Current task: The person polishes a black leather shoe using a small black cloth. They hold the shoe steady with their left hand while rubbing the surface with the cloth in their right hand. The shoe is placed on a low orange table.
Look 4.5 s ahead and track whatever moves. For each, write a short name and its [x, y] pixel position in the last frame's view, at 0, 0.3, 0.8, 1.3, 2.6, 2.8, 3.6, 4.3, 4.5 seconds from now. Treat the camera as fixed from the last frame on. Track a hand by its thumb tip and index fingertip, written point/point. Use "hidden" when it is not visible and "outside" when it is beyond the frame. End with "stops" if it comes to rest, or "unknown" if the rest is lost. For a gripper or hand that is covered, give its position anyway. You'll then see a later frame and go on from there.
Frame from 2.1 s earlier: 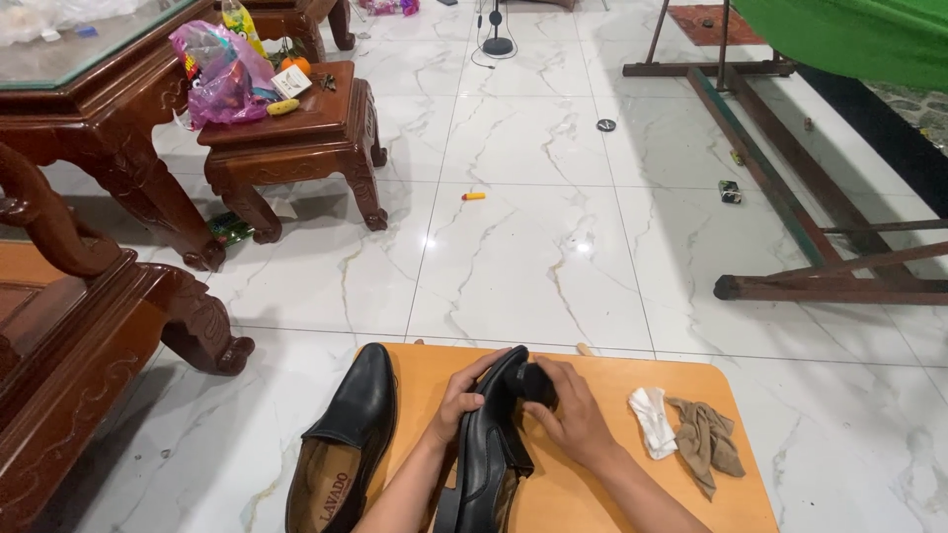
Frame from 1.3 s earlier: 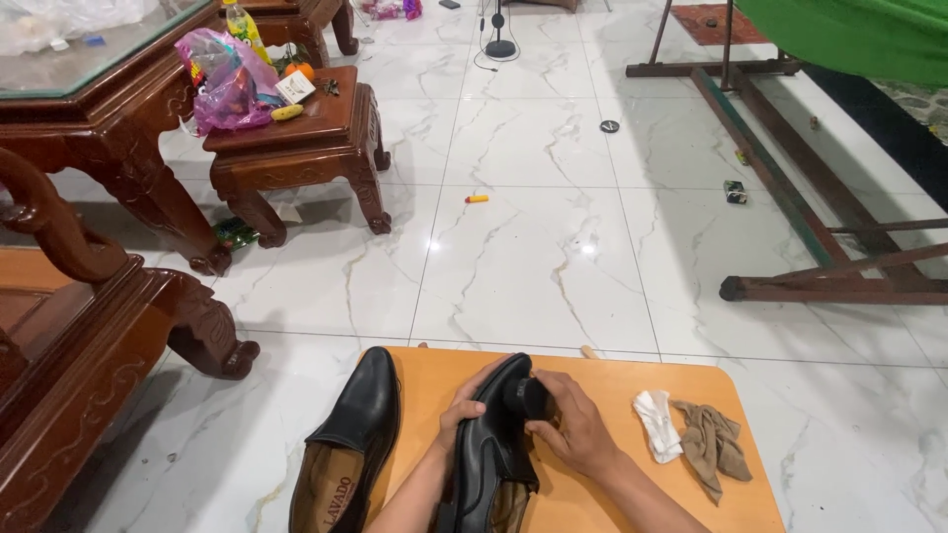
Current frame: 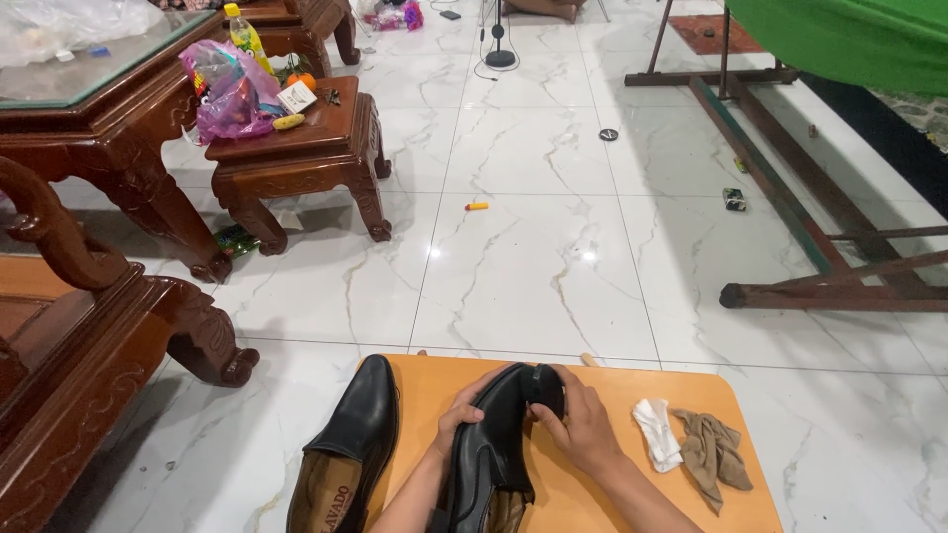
small black polishing pad: [545, 389] [534, 402] [537, 390] [521, 415] [519, 419] [527, 404] [533, 395] [532, 395] [527, 405]
right hand: [534, 407]/[552, 366] [523, 421]/[534, 377] [532, 412]/[545, 363] [524, 440]/[529, 389] [524, 441]/[522, 391] [526, 426]/[528, 377] [531, 417]/[536, 366] [528, 419]/[536, 369] [524, 431]/[528, 378]

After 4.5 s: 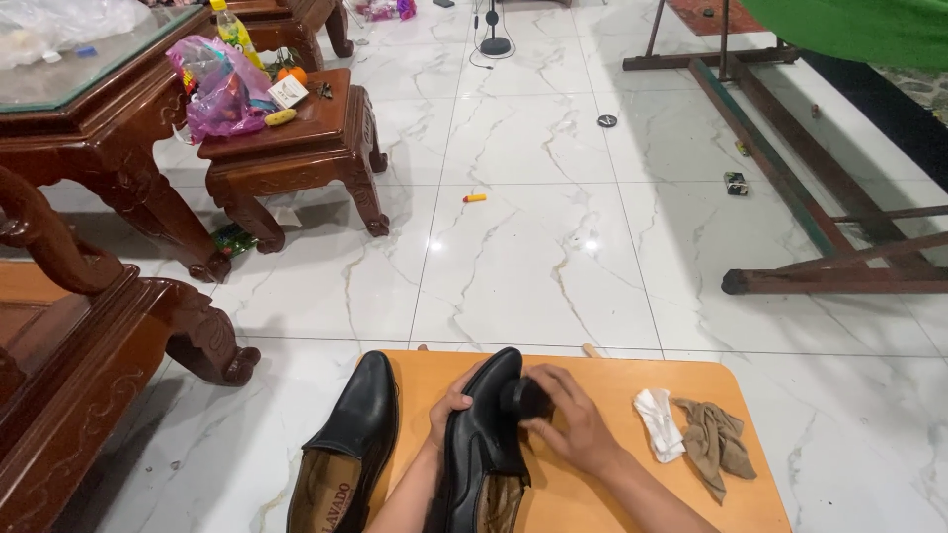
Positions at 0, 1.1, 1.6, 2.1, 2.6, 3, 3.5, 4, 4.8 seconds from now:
small black polishing pad: [526, 398] [533, 387] [518, 405] [537, 385] [531, 390] [537, 380] [523, 399] [522, 406] [526, 399]
right hand: [523, 425]/[526, 371] [528, 409]/[534, 359] [522, 428]/[520, 379] [529, 404]/[534, 357] [525, 413]/[535, 361] [529, 403]/[538, 352] [523, 423]/[525, 372] [518, 430]/[521, 379] [522, 425]/[527, 369]

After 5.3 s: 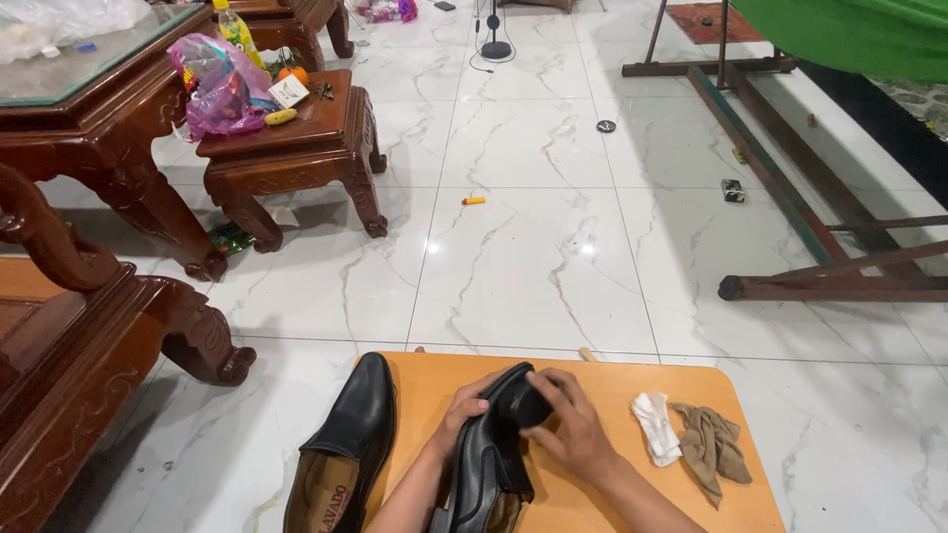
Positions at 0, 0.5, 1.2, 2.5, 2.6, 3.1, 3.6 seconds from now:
small black polishing pad: [524, 403] [527, 401] [539, 387] [534, 393] [547, 377] [541, 389] [525, 409]
right hand: [519, 431]/[528, 374] [519, 428]/[528, 373] [533, 406]/[541, 357] [528, 413]/[533, 364] [542, 397]/[549, 350] [528, 409]/[539, 360] [518, 429]/[528, 372]

